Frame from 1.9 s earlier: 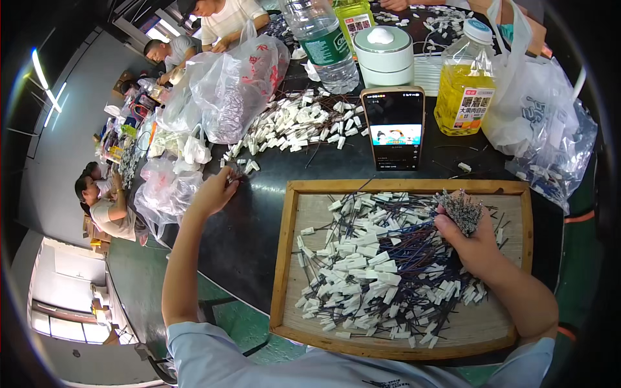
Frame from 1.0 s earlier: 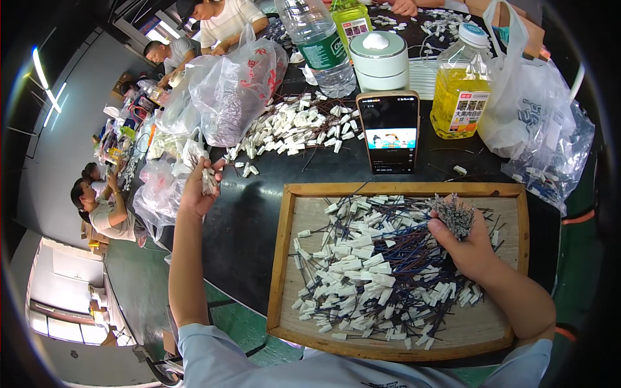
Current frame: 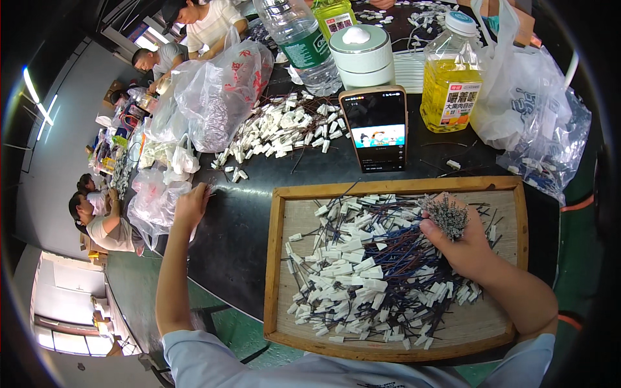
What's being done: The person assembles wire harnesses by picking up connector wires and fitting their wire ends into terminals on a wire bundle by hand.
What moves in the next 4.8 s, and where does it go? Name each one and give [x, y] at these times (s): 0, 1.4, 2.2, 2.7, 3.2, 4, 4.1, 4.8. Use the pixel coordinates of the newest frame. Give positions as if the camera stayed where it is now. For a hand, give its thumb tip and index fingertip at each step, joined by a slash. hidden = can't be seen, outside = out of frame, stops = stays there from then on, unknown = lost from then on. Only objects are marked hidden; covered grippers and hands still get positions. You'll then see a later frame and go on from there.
bunch of brown wires with white connectors: [210, 189] [236, 161] [218, 195] [224, 191] [216, 175] [224, 148] [250, 142] [258, 142]
left hand: [209, 195]/[205, 193] [241, 170]/[231, 173] [212, 176]/[222, 181] [217, 171]/[224, 171] [224, 165]/[230, 170] [235, 149]/[230, 156] [263, 147]/[248, 148] [263, 153]/[253, 149]

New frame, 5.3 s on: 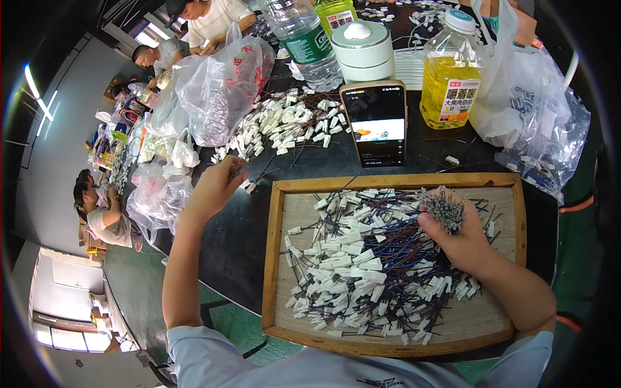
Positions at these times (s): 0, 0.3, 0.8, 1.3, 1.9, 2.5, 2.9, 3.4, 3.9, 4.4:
bundle of blue wires with metal terminals: [443, 210] [443, 210] [442, 210] [445, 209] [447, 206] [445, 200] [482, 235] [473, 299] [456, 311] [476, 273]
bunch of brown wires with white connectors: [238, 172] [255, 178] [224, 175] [210, 183] [206, 192] [213, 191] [244, 179] [357, 241] [367, 273] [300, 214]
left hand: [245, 178]/[240, 166] [253, 185]/[244, 179] [228, 168]/[232, 171] [199, 169]/[203, 165] [187, 178]/[195, 170] [199, 174]/[210, 173] [250, 160]/[266, 176] [376, 255]/[380, 264] [398, 289]/[388, 279] [306, 197]/[335, 200]
right hand: [420, 221]/[426, 214] [420, 220]/[426, 215] [419, 219]/[425, 211] [423, 218]/[422, 210] [425, 216]/[427, 208] [426, 211]/[424, 198] [439, 237]/[442, 225] [421, 286]/[432, 269] [418, 313]/[416, 281] [430, 268]/[428, 251]

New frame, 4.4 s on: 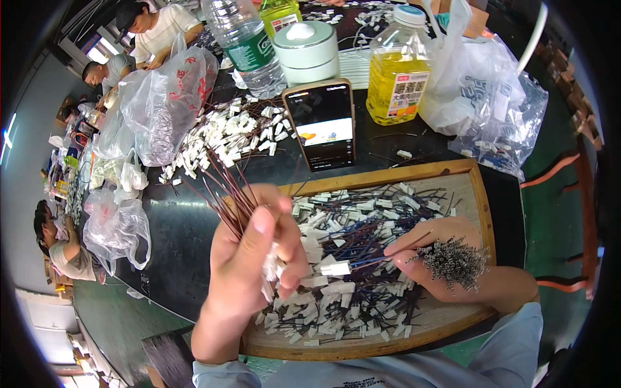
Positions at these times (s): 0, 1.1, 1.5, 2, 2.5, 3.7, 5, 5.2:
bundle of blue wires with metal terminals: [448, 262] [419, 285] [405, 293] [389, 302] [380, 302] [399, 220] [394, 287] [376, 294]
bunch of brown wires with white connectors: [252, 228] [288, 246] [298, 257] [312, 268] [311, 266] [245, 218] [309, 281] [317, 282]
left hand: [257, 210]/[288, 209] [308, 256]/[305, 262] [323, 287]/[316, 284] [337, 290]/[330, 287] [336, 290]/[323, 280] [245, 185]/[263, 186] [327, 280]/[316, 261] [327, 287]/[325, 264]
right hand: [399, 264]/[393, 248] [367, 303]/[356, 264] [371, 313]/[356, 279] [375, 312]/[352, 287] [378, 306]/[353, 285] [357, 249]/[364, 225] [370, 300]/[365, 270] [369, 298]/[357, 272]

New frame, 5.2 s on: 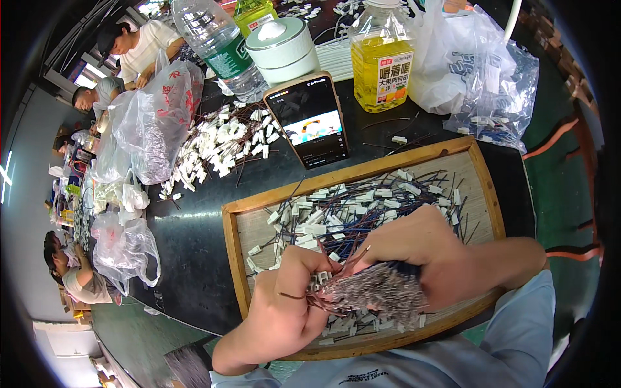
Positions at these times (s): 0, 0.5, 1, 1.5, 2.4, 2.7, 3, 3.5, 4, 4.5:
bundle of blue wires with metal terminals: [380, 290] [418, 254] [398, 233] [433, 249] [394, 258] [402, 237] [433, 221] [410, 286] [400, 306] [392, 308]
bunch of brown wires with white connectors: [320, 283] [261, 245] [244, 239] [262, 259] [299, 275] [260, 260] [250, 245] [295, 260] [334, 283] [340, 279]
left hand: [332, 287]/[326, 264] [281, 241]/[287, 241] [229, 211]/[272, 189] [266, 250]/[293, 240] [337, 271]/[333, 259] [295, 247]/[293, 241] [276, 235]/[291, 219] [317, 245]/[314, 199] [320, 278]/[324, 207] [327, 281]/[337, 213]
right hand: [374, 295]/[358, 270] [377, 273]/[370, 246] [363, 262]/[354, 231] [370, 273]/[375, 242] [371, 273]/[363, 259] [363, 251]/[370, 239] [379, 241]/[377, 214] [380, 303]/[364, 260] [378, 305]/[367, 272] [388, 295]/[357, 271]

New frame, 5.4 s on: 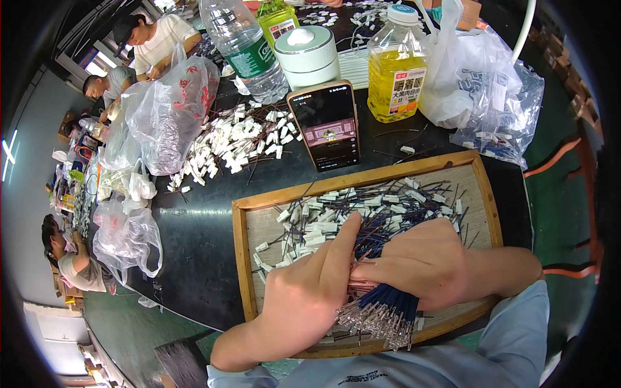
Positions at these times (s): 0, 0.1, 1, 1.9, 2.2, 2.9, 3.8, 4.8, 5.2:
bundle of blue wires with metal terminals: [383, 311] [379, 310] [375, 312] [404, 217] [429, 214] [402, 243] [395, 304] [380, 326] [385, 336]
bunch of brown wires with white connectors: [355, 277] [354, 277] [357, 274] [320, 288] [272, 261] [205, 197] [253, 215] [338, 263] [324, 262]
left hand: [344, 269]/[349, 219] [343, 270]/[348, 218] [339, 273]/[341, 216] [340, 257]/[339, 230] [286, 234]/[281, 219] [199, 176]/[203, 177] [228, 181]/[246, 187] [307, 229]/[343, 239] [287, 225]/[326, 234]
right hand: [388, 287]/[365, 270] [387, 285]/[364, 268] [379, 282]/[368, 271] [367, 251]/[356, 232] [381, 230]/[377, 208] [365, 266]/[371, 254] [369, 296]/[369, 275] [377, 298]/[375, 294] [371, 310]/[395, 301]

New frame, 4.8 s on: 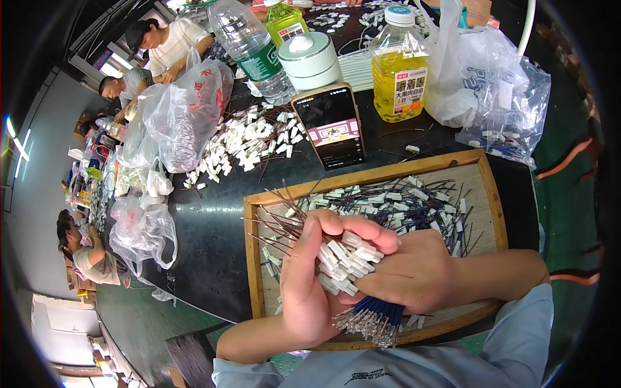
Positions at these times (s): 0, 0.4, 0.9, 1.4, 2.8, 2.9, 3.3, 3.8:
bundle of blue wires with metal terminals: [373, 317] [377, 328] [404, 220] [413, 197] [410, 262] [410, 262] [405, 264] [401, 279]
bunch of brown wires with white connectors: [330, 252] [318, 251] [253, 195] [272, 209] [314, 245] [313, 245] [330, 252] [332, 255]
left hand: [303, 220]/[335, 230] [285, 217]/[320, 225] [246, 169]/[258, 166] [255, 181]/[273, 182] [324, 267]/[331, 257] [324, 266]/[331, 256] [345, 278]/[353, 264] [342, 277]/[341, 277]
right hand: [371, 290]/[369, 286] [365, 302]/[389, 295] [368, 234]/[363, 224] [382, 211]/[378, 197] [367, 283]/[365, 262] [368, 283]/[367, 265] [374, 287]/[365, 262] [387, 292]/[363, 269]

